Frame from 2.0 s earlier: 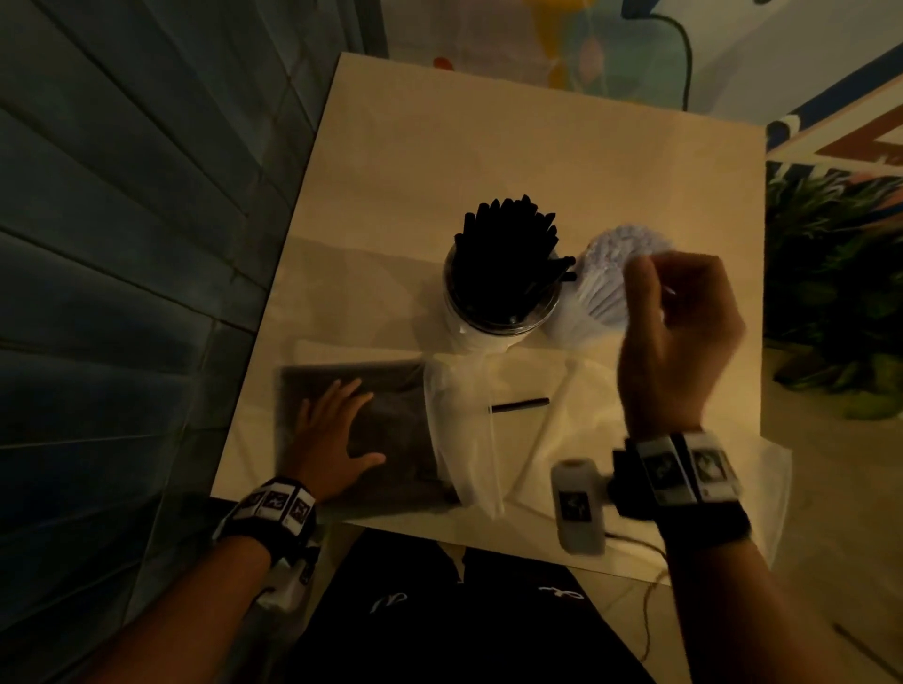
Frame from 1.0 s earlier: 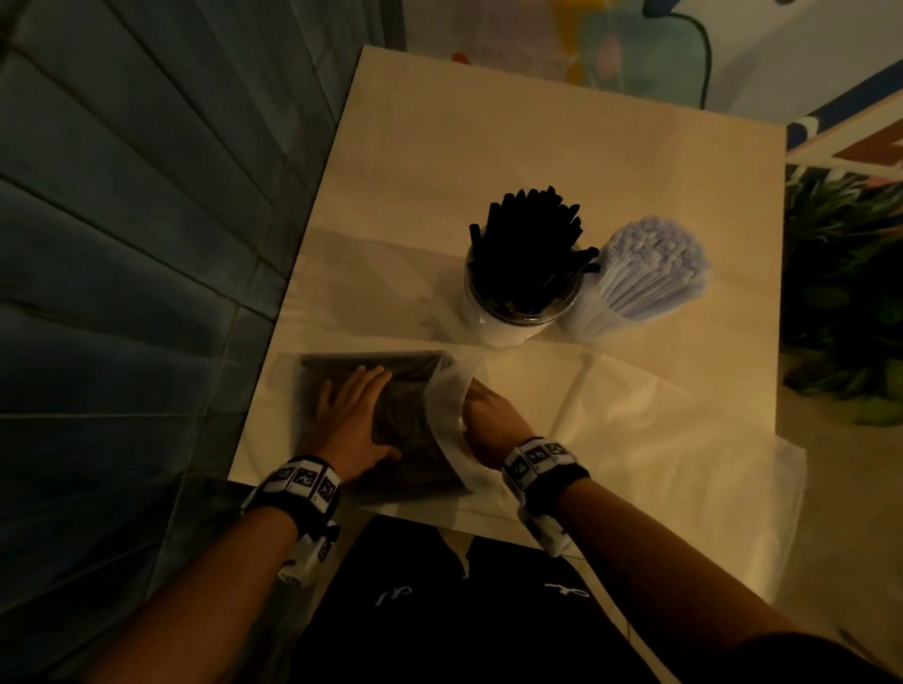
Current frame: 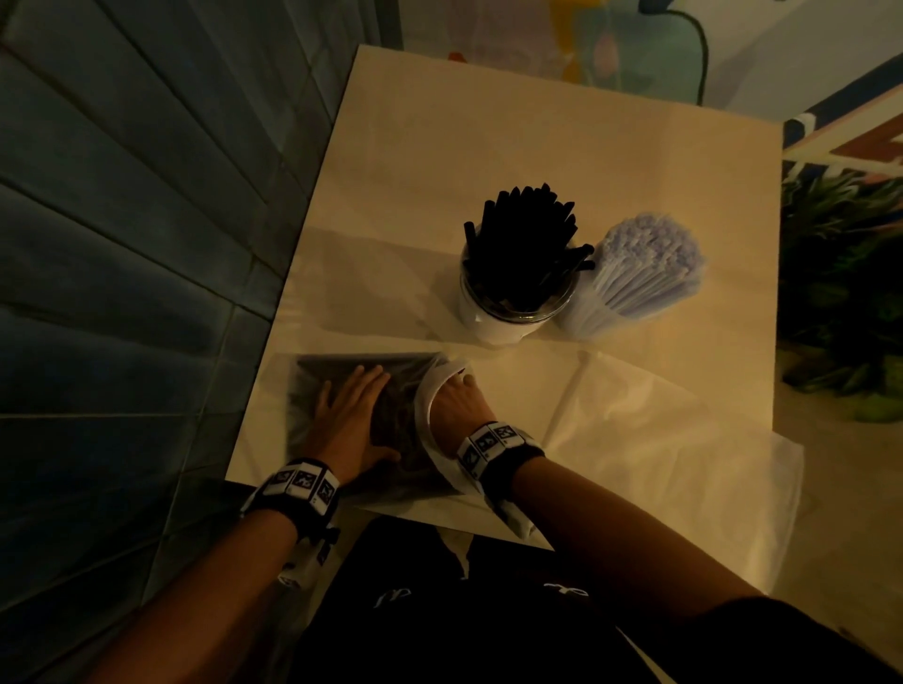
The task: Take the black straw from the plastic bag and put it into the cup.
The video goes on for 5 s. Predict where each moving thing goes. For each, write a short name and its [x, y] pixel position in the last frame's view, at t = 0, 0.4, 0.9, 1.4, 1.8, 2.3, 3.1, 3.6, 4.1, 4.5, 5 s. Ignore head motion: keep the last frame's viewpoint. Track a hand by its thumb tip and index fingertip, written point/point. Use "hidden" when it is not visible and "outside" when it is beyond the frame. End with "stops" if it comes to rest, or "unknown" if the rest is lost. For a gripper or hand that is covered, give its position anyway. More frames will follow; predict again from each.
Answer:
small bunch of black straws: hidden hidden hidden [493, 416] [561, 406] [506, 333] [560, 223] hidden hidden hidden hidden
left hand: [398, 454]/[382, 371] [399, 453]/[383, 371] [399, 454]/[384, 370] [399, 449]/[384, 367] [413, 404]/[408, 355] [469, 311]/[475, 294] [393, 464]/[378, 382] stops
right hand: [420, 419]/[426, 373] [443, 411]/[444, 389] [442, 434]/[438, 395] [484, 424]/[493, 427] [597, 433]/[599, 437] [487, 344]/[489, 347] [532, 194]/[552, 197] [516, 417]/[495, 414] [454, 405]/[449, 379] [435, 411]/[437, 376] [448, 438]/[447, 386]

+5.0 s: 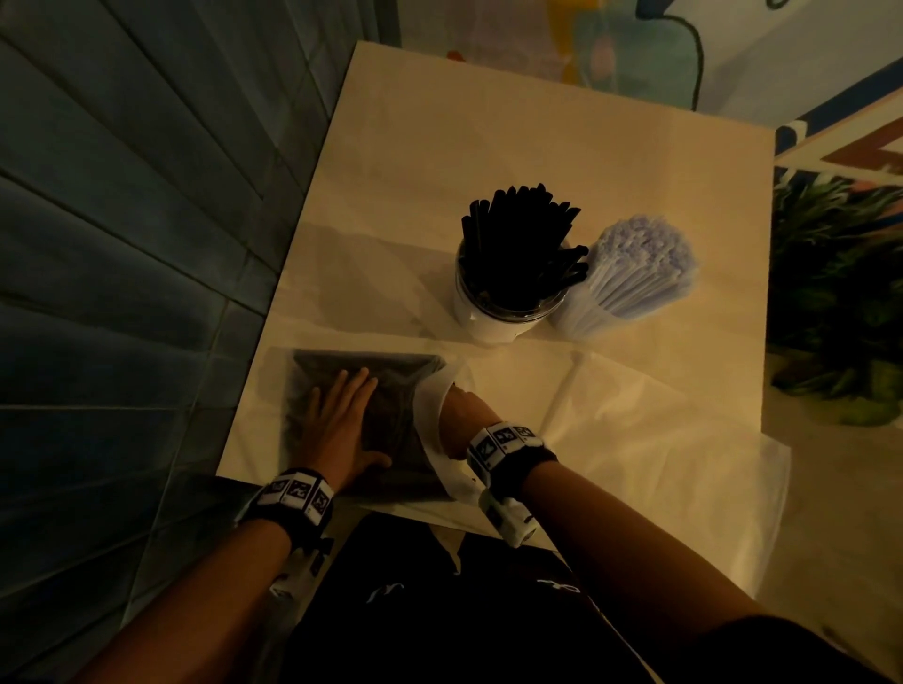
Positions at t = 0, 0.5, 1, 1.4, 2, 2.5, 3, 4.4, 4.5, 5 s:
bunch of black straws: hidden hidden hidden hidden [496, 418] [474, 418] [531, 426] [626, 191] [592, 203] hidden
left hand: [390, 458]/[370, 375] [390, 458]/[371, 378] [391, 458]/[371, 376] [393, 456]/[371, 372] [392, 456]/[372, 373] [395, 453]/[373, 371] [394, 450]/[374, 372] [439, 350]/[430, 326] [460, 355]/[432, 316] [511, 318]/[482, 236]
right hand: [441, 436]/[442, 384] [431, 424]/[434, 398] [447, 422]/[451, 410] [447, 434]/[441, 397] [427, 424]/[428, 380] [467, 418]/[465, 407] [548, 439]/[548, 430] [593, 136]/[592, 176] [548, 175]/[563, 199] [580, 295]/[601, 280]

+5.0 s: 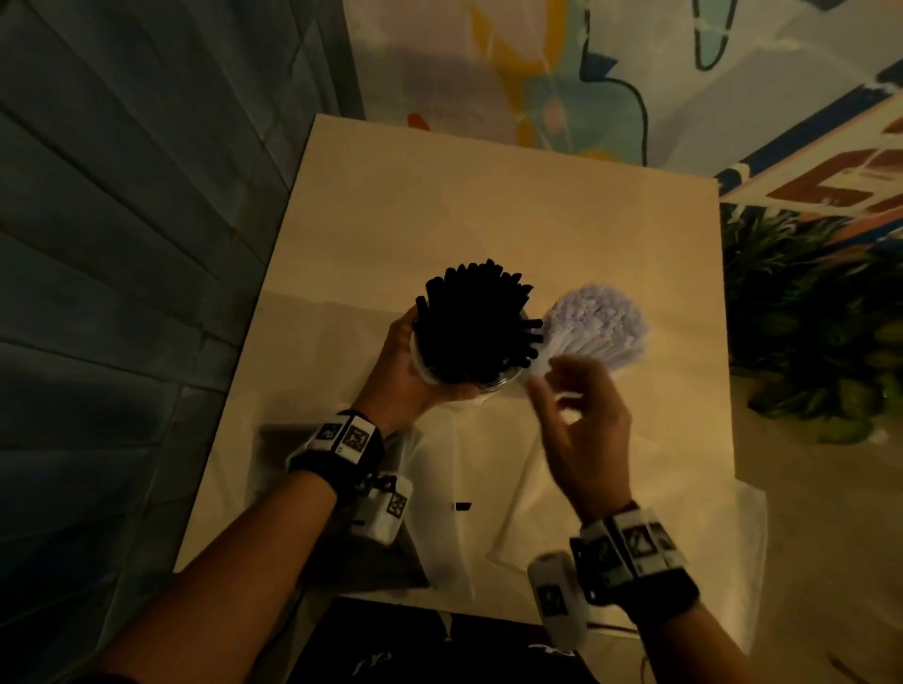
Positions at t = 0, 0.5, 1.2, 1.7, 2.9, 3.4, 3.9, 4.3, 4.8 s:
left hand: [471, 392]/[436, 313] [489, 372]/[465, 277] [495, 341]/[467, 268] [400, 425]/[361, 349] [358, 543]/[329, 447] [357, 543]/[327, 447] [357, 540]/[326, 446] stops
right hand: [532, 377]/[552, 359] [473, 363]/[517, 306] [481, 321]/[519, 267] [497, 434]/[497, 436] [391, 499]/[393, 458] [392, 505]/[394, 456] [403, 484]/[406, 466] [378, 493]/[391, 451] [399, 498]/[401, 453]

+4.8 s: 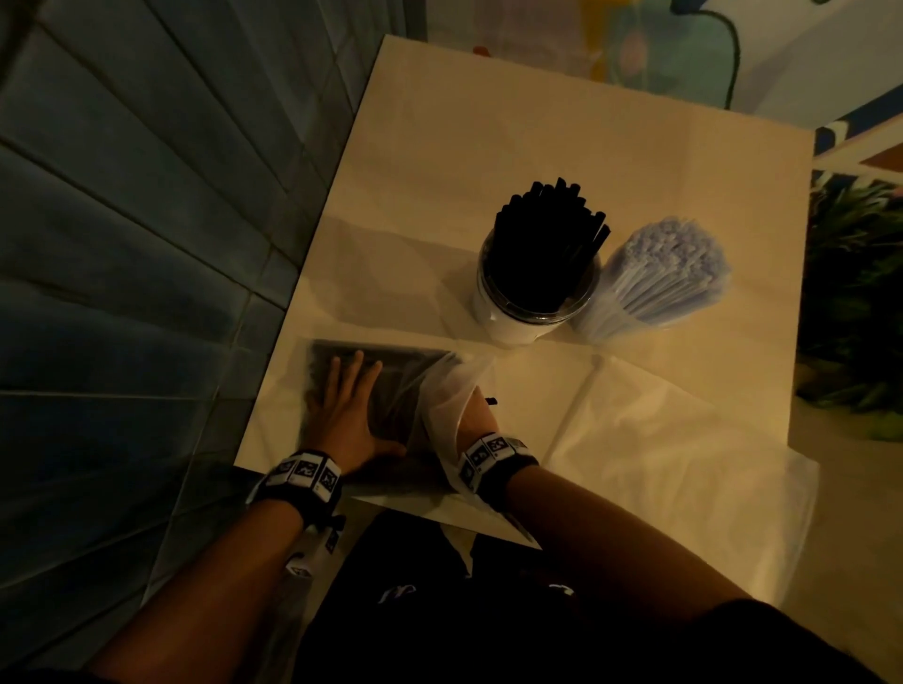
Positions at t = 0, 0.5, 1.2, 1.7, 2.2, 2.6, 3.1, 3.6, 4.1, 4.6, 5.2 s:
bunch of black straws: hidden hidden hidden hidden [534, 438] [553, 425] [523, 345] [506, 392] [696, 228] [595, 232] hidden
left hand: [403, 452]/[377, 364] [403, 449]/[376, 363] [405, 450]/[378, 363] [404, 451]/[376, 363] [406, 448]/[376, 365] [441, 375]/[437, 346] [395, 330]/[446, 341] [456, 394]/[481, 393] [407, 416]/[390, 380] [400, 490]/[386, 393] [407, 484]/[387, 380]
right hand: [445, 422]/[449, 381] [472, 416]/[472, 403] [441, 396]/[448, 385] [449, 413]/[447, 393] [572, 458]/[570, 459] [600, 458]/[601, 449] [478, 373]/[489, 382] [442, 404]/[467, 407] [624, 193]/[627, 230] [569, 179]/[587, 189] [509, 421]/[499, 421]

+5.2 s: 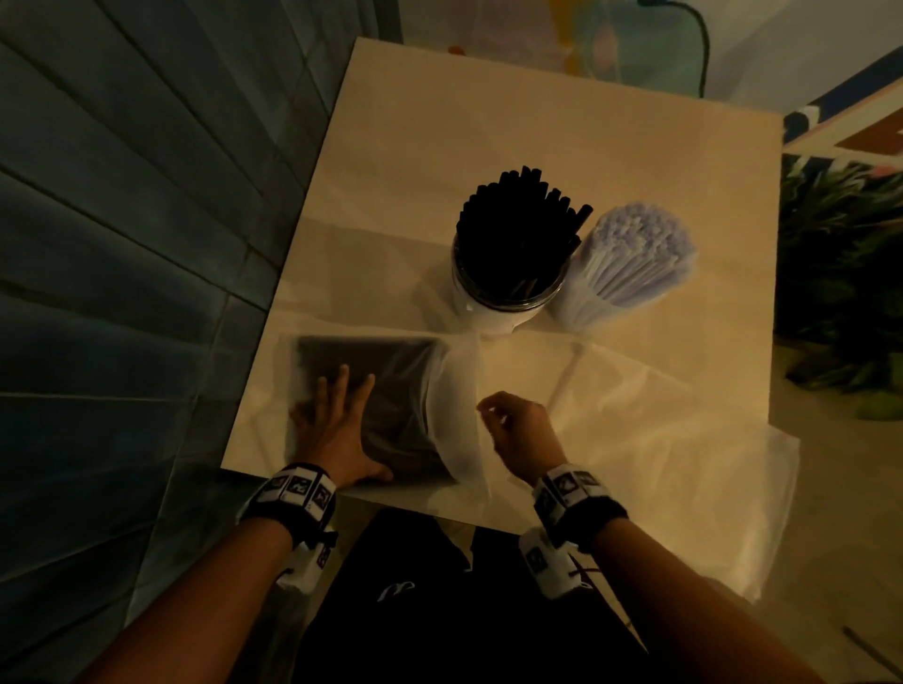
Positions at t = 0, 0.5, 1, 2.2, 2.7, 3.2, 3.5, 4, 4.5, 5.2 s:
bunch of black straws: hidden hidden hidden hidden hidden hidden [475, 421] [517, 426] [509, 409] [520, 323]
left hand: [392, 477]/[369, 376] [395, 472]/[369, 376] [392, 476]/[368, 380] [396, 471]/[370, 377] [395, 469]/[368, 378] [391, 470]/[366, 375] [393, 471]/[369, 376] [394, 467]/[370, 375] [474, 346]/[474, 325] [452, 345]/[492, 355]
right hand: [490, 410]/[480, 410] [429, 388]/[433, 354] [418, 392]/[427, 368] unknown

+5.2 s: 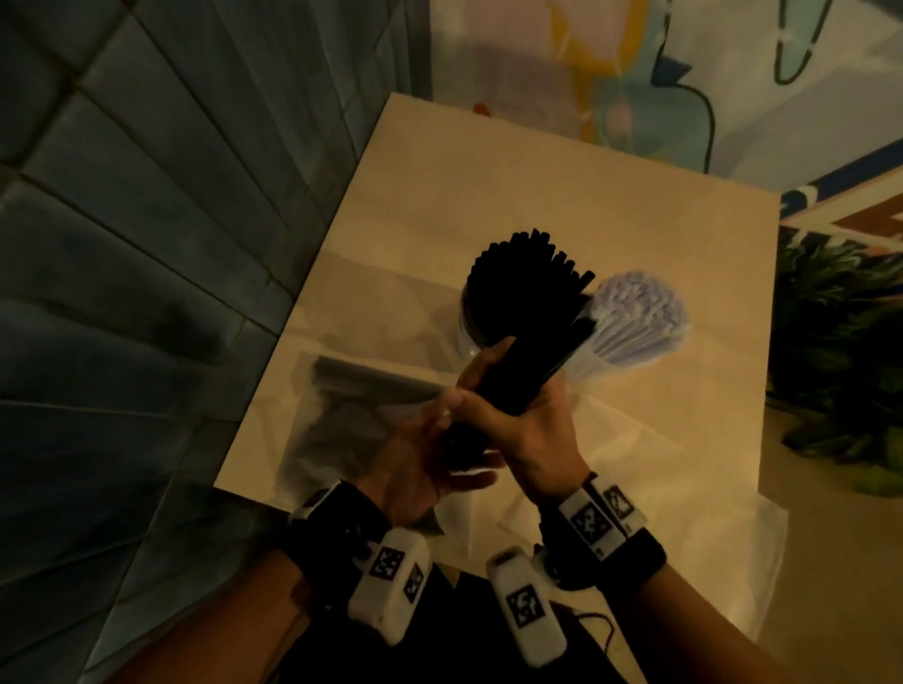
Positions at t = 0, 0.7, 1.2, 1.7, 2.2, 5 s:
bunch of black straws: [519, 381] [628, 257] hidden hidden hidden hidden
left hand: [453, 393]/[490, 406] [471, 357]/[454, 352] [529, 346]/[491, 262] [538, 321]/[518, 250] [529, 324]/[518, 247] [380, 464]/[338, 384]
right hand: [452, 391]/[473, 394] [583, 233]/[584, 252] [595, 303]/[627, 275] [512, 318]/[562, 278] [500, 312]/[542, 268] unknown

